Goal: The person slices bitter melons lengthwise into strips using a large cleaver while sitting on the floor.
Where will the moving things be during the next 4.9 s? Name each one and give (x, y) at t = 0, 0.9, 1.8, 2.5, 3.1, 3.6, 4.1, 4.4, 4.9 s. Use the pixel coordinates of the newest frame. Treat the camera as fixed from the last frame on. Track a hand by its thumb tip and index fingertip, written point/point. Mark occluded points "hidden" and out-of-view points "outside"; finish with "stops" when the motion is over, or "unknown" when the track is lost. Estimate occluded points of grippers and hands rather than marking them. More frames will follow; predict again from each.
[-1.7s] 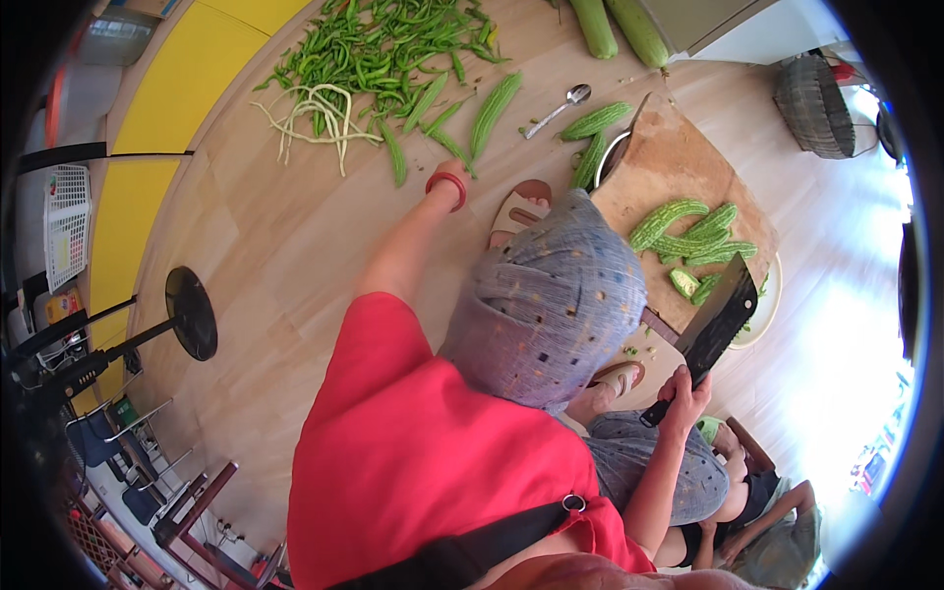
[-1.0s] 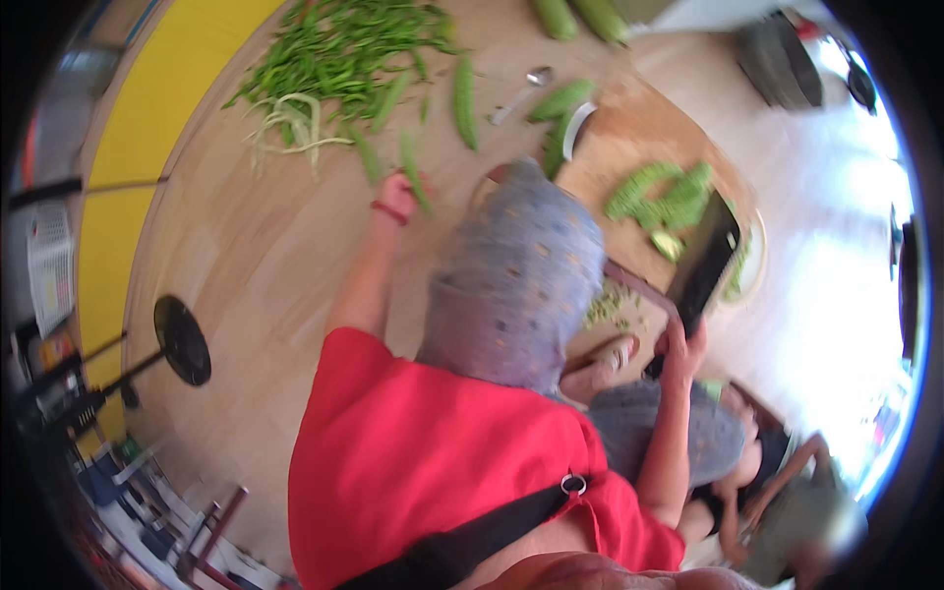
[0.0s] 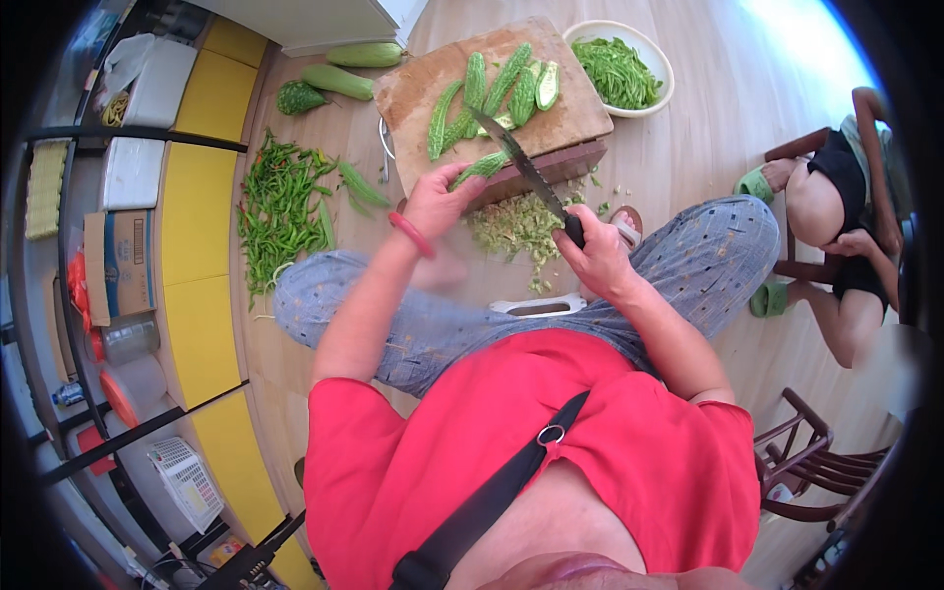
large black cleaver: (525, 167) (556, 154) (578, 159) (550, 168) (536, 188) (532, 192) (533, 192) (538, 186) (571, 212)
long bitter melon: (481, 168) (462, 159) (505, 163) (487, 196) (478, 206) (474, 199) (476, 197) (487, 201) (627, 116)
left hand: (484, 178)/(485, 168) (446, 148)/(446, 143) (486, 150)/(494, 134) (476, 158)/(497, 166) (467, 168)/(492, 173) (462, 161)/(490, 165) (464, 158)/(492, 162) (478, 157)/(505, 161) (665, 87)/(658, 98)
right hand: (559, 234)/(565, 214) (565, 215)/(570, 217) (576, 206)/(579, 208) (551, 222)/(554, 214) (534, 232)/(541, 232) (531, 241)/(538, 238) (532, 242)/(540, 239) (538, 239)/(546, 236) (560, 232)/(566, 229)

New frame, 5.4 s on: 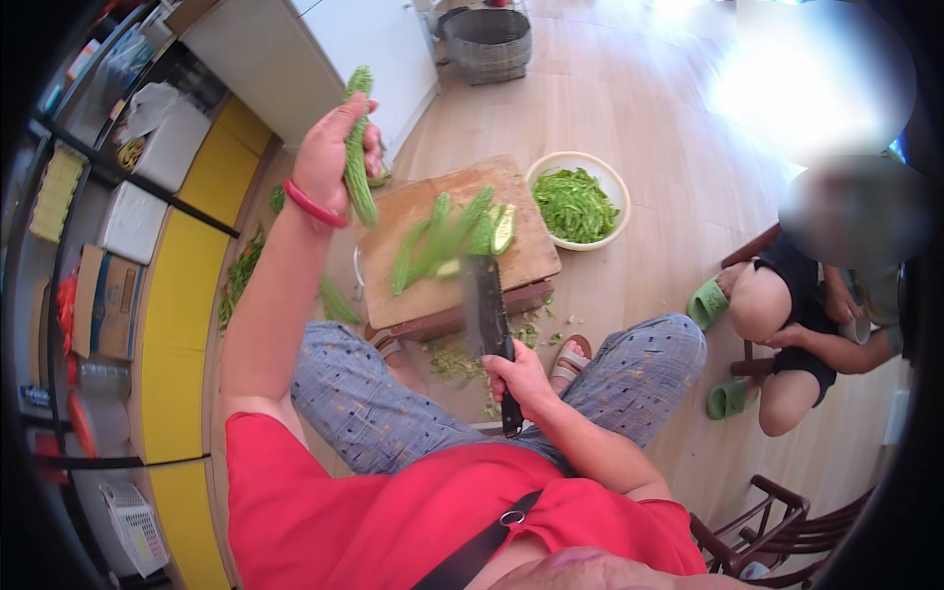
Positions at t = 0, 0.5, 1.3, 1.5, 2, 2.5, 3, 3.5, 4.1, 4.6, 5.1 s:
large black cleaver: (488, 317) (479, 324) (469, 319) (480, 317) (470, 326) (514, 282) (492, 293) (488, 297) (517, 289) (520, 284) (454, 350)
long bitter melon: (356, 145) (314, 195) (615, 56) (623, 121) (446, 324) (428, 356) (435, 380) (426, 362) (462, 301) (448, 284) (433, 276)
left hand: (357, 100)/(374, 112) (317, 159)/(328, 172) (645, 18)/(638, 45) (651, 86)/(644, 118) (465, 290)/(474, 312) (447, 335)/(451, 348) (454, 371)/(458, 377) (433, 324)/(454, 344) (444, 295)/(469, 298) (429, 270)/(449, 279) (407, 268)/(429, 275)
right hand: (488, 359)/(493, 357) (478, 362)/(486, 359) (465, 366)/(473, 362) (470, 365)/(474, 361) (462, 363)/(469, 360) (498, 328)/(501, 331) (478, 343)/(489, 340) (478, 343)/(486, 343) (497, 334)/(501, 332) (512, 344)/(518, 342) (496, 406)/(494, 378)

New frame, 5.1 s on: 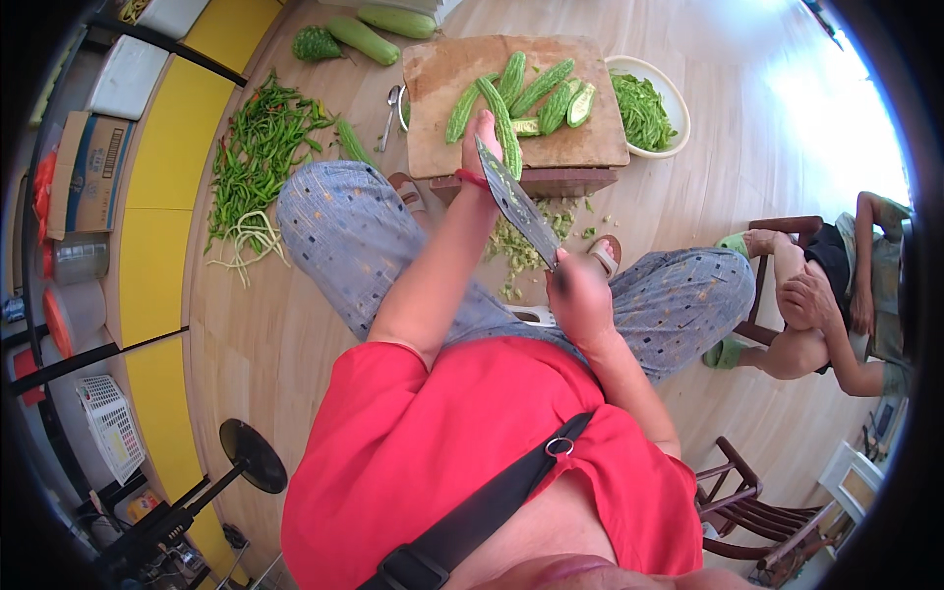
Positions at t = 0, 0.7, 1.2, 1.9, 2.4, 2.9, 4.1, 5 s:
large black cleaver: (521, 209) (510, 206) (490, 168) (449, 119) (462, 114) (603, 100) (584, 108) (584, 108)
long bitter melon: (503, 125) (500, 138) (502, 149) (470, 177) (451, 167) (448, 167) (459, 106) (516, 88)
long bitter melon half: hidden hidden hidden (491, 148) (511, 102) stops
metal spoon: (389, 115) (389, 115) (389, 115) (389, 115) (389, 115) (389, 115) (389, 115) (370, 101)
left hand: (476, 109)/(498, 123) (481, 124)/(490, 129) (477, 137)/(490, 138) (472, 148)/(485, 141) (439, 147)/(455, 148) (437, 150)/(451, 154) (518, 94)/(506, 86) (413, 153)/(412, 152)
right hand: (552, 283)/(562, 251) (541, 273)/(550, 246) (528, 245)/(538, 215) (514, 170)/(518, 163) (478, 144)/(489, 149) (598, 133)/(609, 138) (586, 156)/(598, 162) (557, 208)/(568, 202)

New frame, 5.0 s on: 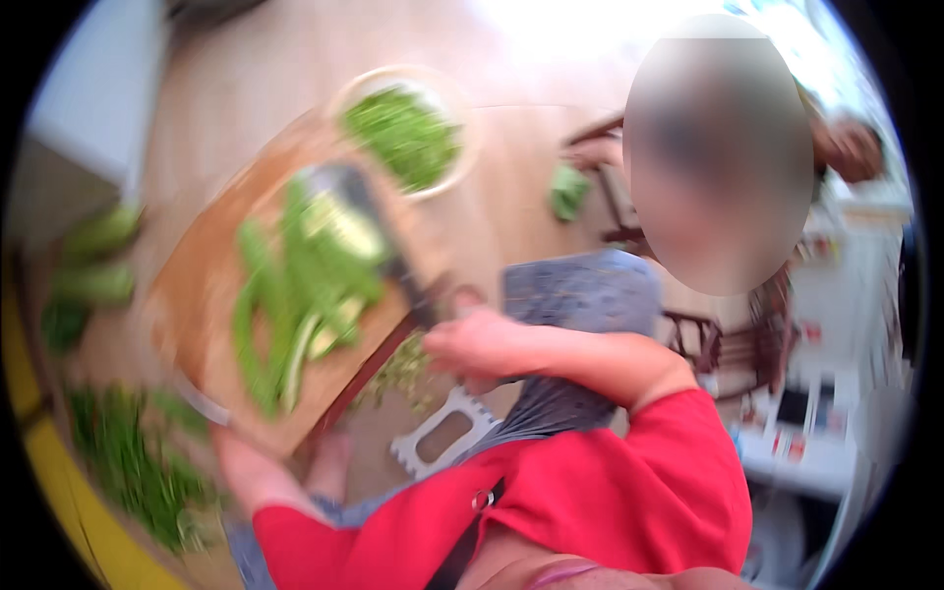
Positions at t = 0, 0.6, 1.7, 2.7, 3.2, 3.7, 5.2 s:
short bitter melon half: (348, 229) (348, 229) (348, 229) (348, 229) (339, 241) (382, 200) (476, 373)
metal spoon: (155, 326) (139, 317) (423, 349) (452, 299) (463, 279) hidden (484, 323)
left hand: (230, 314)/(228, 310) (181, 306)/(176, 301) (435, 374)/(424, 365) (379, 318)/(363, 309) (343, 279)/(349, 263) (396, 249)/(410, 230) (464, 365)/(492, 356)
right hand: (442, 368)/(447, 350) (441, 379)/(451, 355) (479, 386)/(465, 374) (519, 307)/(507, 309) (486, 315)/(483, 323) (461, 321)/(474, 299) (510, 356)/(517, 349)

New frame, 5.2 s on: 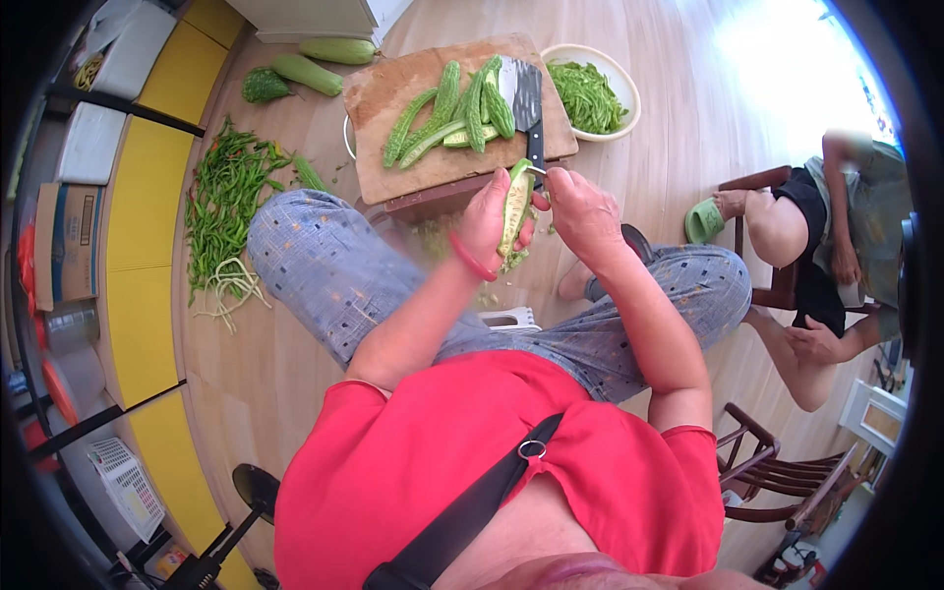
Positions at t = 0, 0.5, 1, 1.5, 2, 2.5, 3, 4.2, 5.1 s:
short bitter melon half: (515, 208) (509, 206) (511, 198) (507, 202) (505, 202) (497, 199) (492, 183) (481, 161) (455, 160)
metal spoon: (537, 171) (527, 188) (518, 204) (504, 214) (505, 211) (501, 207) (501, 184) (498, 180) (505, 196)
left hand: (498, 169)/(532, 186) (501, 178)/(527, 192) (507, 171)/(528, 188) (505, 175)/(520, 196) (501, 170)/(519, 184) (487, 165)/(511, 181) (471, 143)/(507, 153) (460, 124)/(495, 134) (436, 122)/(465, 132)
right hand: (548, 192)/(558, 189) (539, 215)/(537, 212) (543, 213)/(540, 208) (527, 224)/(531, 220) (495, 238)/(529, 219) (496, 226)/(525, 213) (499, 216)/(519, 179) (522, 188)/(527, 185) (525, 220)/(528, 214)

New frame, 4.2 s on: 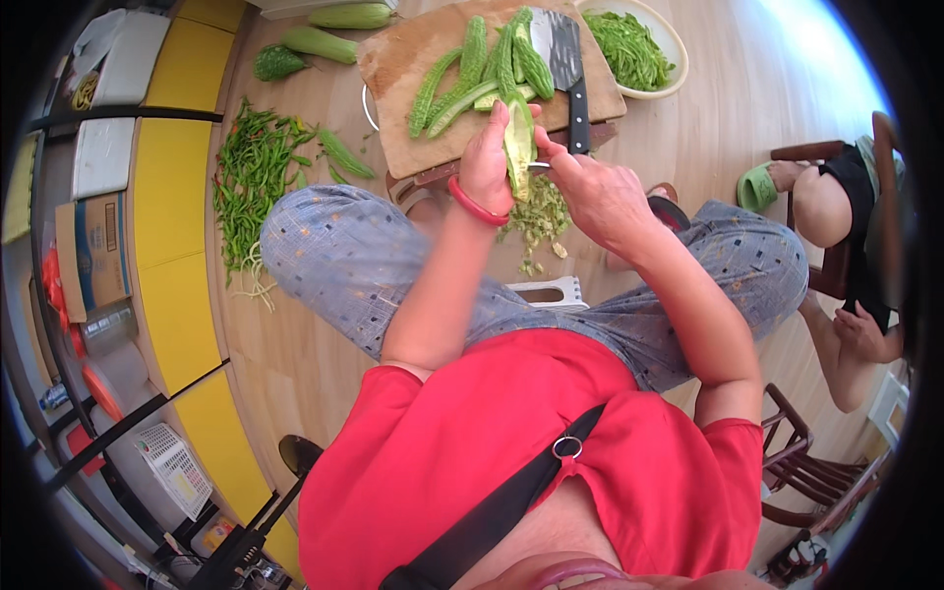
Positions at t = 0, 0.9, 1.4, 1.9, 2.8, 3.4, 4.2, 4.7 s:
short bitter melon half: (518, 146) (480, 149) (519, 209) (555, 202) (549, 205) (554, 204) (554, 207) (559, 212)
metal spoon: (538, 165) (547, 179) hidden hidden hidden hidden hidden (596, 137)
left hand: (491, 104)/(532, 112) (464, 103)/(498, 111) (512, 162)/(541, 182) (547, 157)/(572, 177) (543, 160)/(569, 179) (548, 161)/(570, 180) (546, 163)/(571, 183) (550, 166)/(577, 186)
right hand: (566, 175)/(570, 170) (571, 205)/(573, 199) (544, 230)/(553, 229) (556, 229)/(565, 227) (553, 230)/(563, 230) (557, 230)/(566, 229) (569, 217)/(574, 216) (596, 150)/(597, 162)

